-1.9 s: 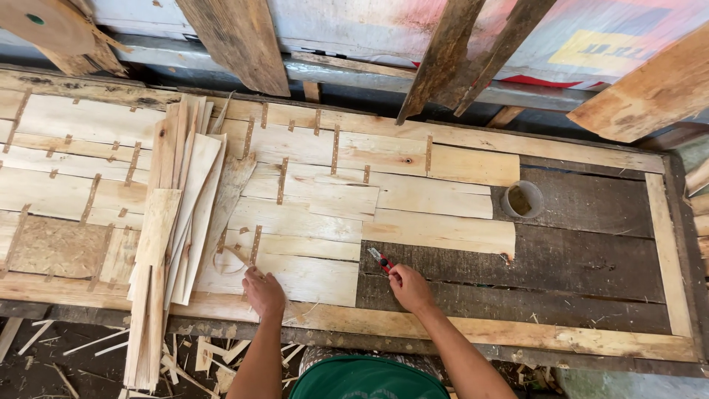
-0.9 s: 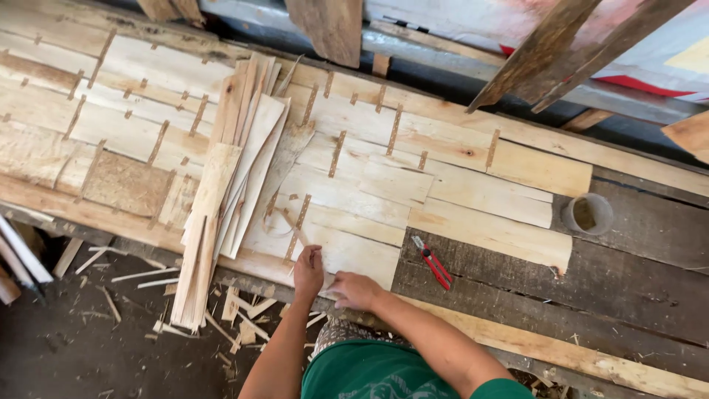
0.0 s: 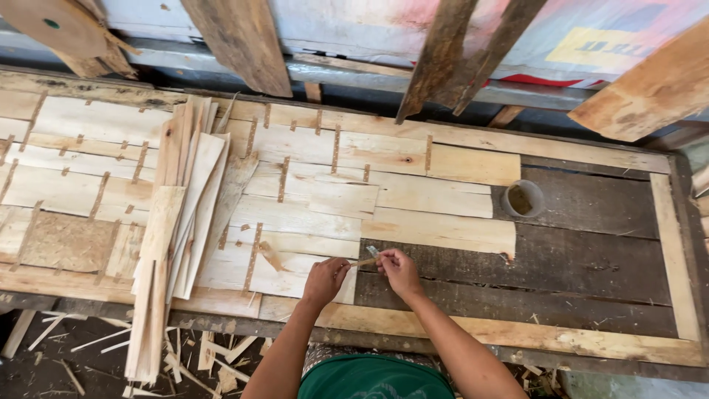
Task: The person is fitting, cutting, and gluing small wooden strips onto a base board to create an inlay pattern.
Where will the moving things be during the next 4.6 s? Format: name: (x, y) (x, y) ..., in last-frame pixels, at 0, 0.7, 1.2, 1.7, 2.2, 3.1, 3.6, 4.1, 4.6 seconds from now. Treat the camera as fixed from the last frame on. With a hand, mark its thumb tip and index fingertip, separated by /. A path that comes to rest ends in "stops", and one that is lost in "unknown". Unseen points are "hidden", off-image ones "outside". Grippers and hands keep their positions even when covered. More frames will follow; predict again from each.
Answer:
coiled length of brown tape: (277, 257) (327, 247) (332, 248) (332, 249) (335, 249) (334, 255) stops
short strip of brown tape: hidden hidden hidden hidden (432, 249) (459, 246) (494, 240) (525, 213) (529, 201)
left hand: (349, 266)/(346, 268) (430, 273)/(428, 271) (434, 271)/(431, 271) (430, 258)/(427, 257) (425, 249)/(426, 246) (460, 255)/(459, 254) (490, 244)/(487, 249) (516, 216)/(509, 223) (519, 206)/(511, 215)
right hand: (382, 258)/(380, 257) (448, 274)/(448, 270) (442, 271)/(443, 268) (434, 259)/(433, 259) (440, 250)/(437, 255) (467, 241)/(464, 246) (510, 237)/(498, 232) (533, 211)/(529, 211) (526, 199)/(550, 195)

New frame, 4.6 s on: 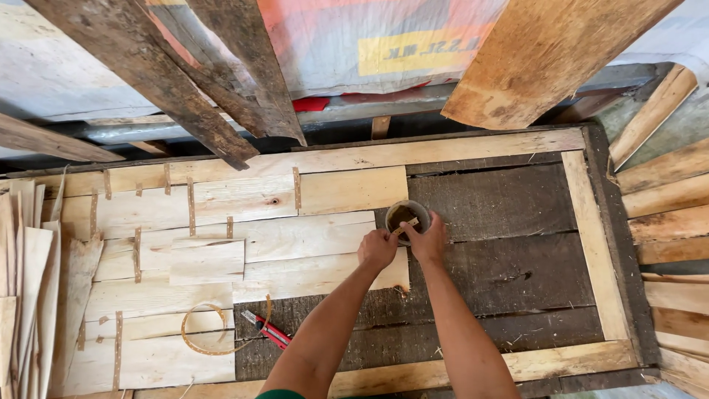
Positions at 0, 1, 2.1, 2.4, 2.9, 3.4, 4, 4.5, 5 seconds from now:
short strip of brown tape: (407, 225) (379, 237) (305, 243) (294, 234) (293, 233) (293, 233) (299, 239) (306, 237) (290, 235)
left hand: (395, 234)/(390, 244) (367, 255)/(370, 265) (281, 246)/(276, 236) (280, 207)/(273, 187) (285, 196)/(282, 173) (284, 195)/(287, 174) (287, 215)/(286, 181) stops
right hand: (403, 224)/(432, 211) (411, 218)/(432, 210) (313, 227)/(316, 226) (303, 216)/(305, 214) (302, 214)/(303, 211) stops

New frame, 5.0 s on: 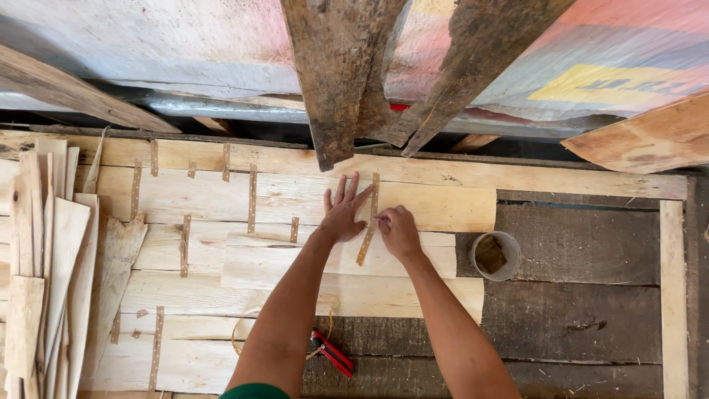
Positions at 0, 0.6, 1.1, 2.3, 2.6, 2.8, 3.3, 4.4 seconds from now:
right hand: (377, 221)/(380, 220) (375, 220)/(379, 219) (375, 222)/(378, 220) (372, 216)/(387, 215) (371, 220)/(389, 214) (370, 222)/(388, 214) (370, 232)/(386, 217) (370, 235)/(386, 217)

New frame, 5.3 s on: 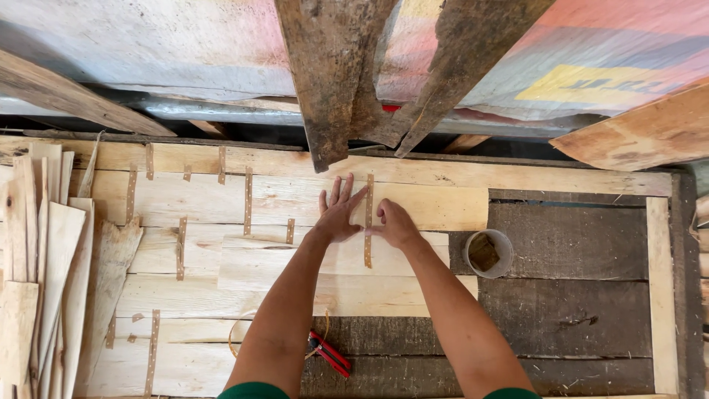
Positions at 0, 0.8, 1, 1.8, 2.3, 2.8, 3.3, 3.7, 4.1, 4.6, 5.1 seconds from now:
short strip of brown tape: (368, 245) (366, 234) (365, 246) (373, 242) (359, 232) (355, 226) (364, 198) (359, 182) (365, 181) stops
left hand: (363, 233)/(368, 188) (369, 241)/(360, 221) (370, 253)/(356, 264) (377, 261)/(369, 262) (352, 238)/(350, 239) (349, 236)/(342, 220) (358, 200)/(355, 200) (354, 187)/(352, 170) stops
right hand: (365, 232)/(383, 218) (364, 236)/(380, 215) (363, 237)/(380, 214) (364, 237)/(379, 209) (360, 236)/(377, 212) (362, 228)/(377, 213) (365, 217)/(378, 213) (373, 209)/(379, 208) (366, 186)/(387, 182) (371, 180)/(390, 183) (371, 182)/(393, 182)

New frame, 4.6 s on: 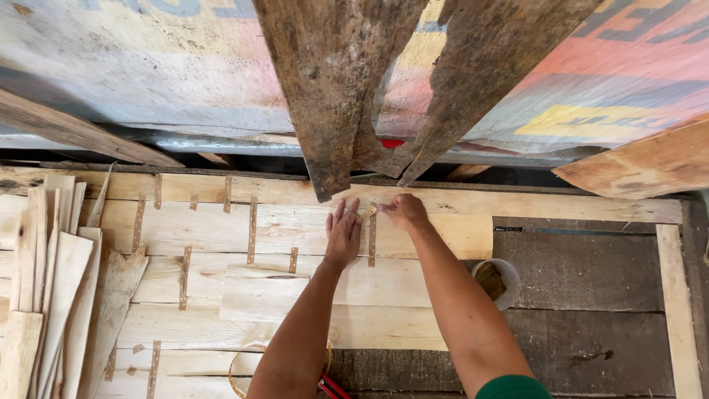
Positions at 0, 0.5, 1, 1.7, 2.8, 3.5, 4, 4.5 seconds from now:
short strip of brown tape: (369, 211) (370, 212) (370, 213) (370, 215) (372, 214) (377, 228) (446, 280) (459, 311)
left hand: (358, 219)/(358, 201) (360, 219)/(360, 204) (360, 220)/(360, 204) (361, 223)/(363, 212) (363, 223)/(360, 204) (370, 232)/(373, 239) (442, 281)/(437, 283) (451, 315)/(447, 315)
right hand: (375, 210)/(394, 213) (375, 213)/(397, 212) (373, 212)/(398, 212) (371, 224)/(395, 213) (380, 223)/(384, 216) (389, 229)/(388, 216) (454, 274)/(454, 272) (468, 309)/(467, 301)

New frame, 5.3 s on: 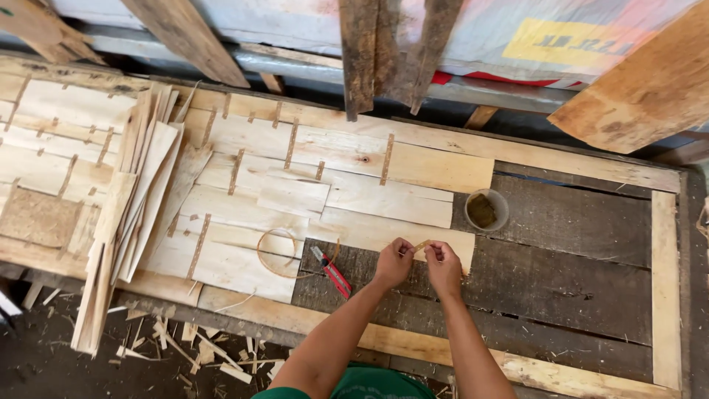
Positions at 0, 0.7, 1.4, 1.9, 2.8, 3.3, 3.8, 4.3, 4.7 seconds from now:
red utility knife: (332, 273) (332, 273) (332, 273) (332, 273) (332, 273) (332, 273) (331, 267) (327, 265) (344, 234)
coiled length of brown tape: (280, 252) (280, 252) (280, 252) (280, 252) (280, 252) (280, 252) (288, 251) (258, 225) (253, 217)
short strip of brown tape: (420, 246) (330, 230) (267, 197) (305, 217) (372, 260) (358, 260) (293, 253) hidden hidden
pale rectangular veneer piece: (294, 196) (294, 196) (294, 198) (360, 232) (405, 297) (413, 291) stops
left hand: (412, 249)/(409, 251) (322, 235)/(322, 235) (263, 204)/(262, 202) (296, 222)/(296, 223) (363, 264)/(363, 265) (350, 265)/(350, 264) (318, 268)/(318, 267) (251, 239)/(250, 237) (261, 238)/(262, 238)
right hand: (428, 245)/(429, 243) (353, 234)/(357, 228) (319, 200)/(332, 186) (395, 224)/(396, 213) (432, 266)/(433, 257) (367, 277)/(369, 268) (338, 285)/(348, 265) (333, 281)/(343, 271) (344, 250)/(356, 244)

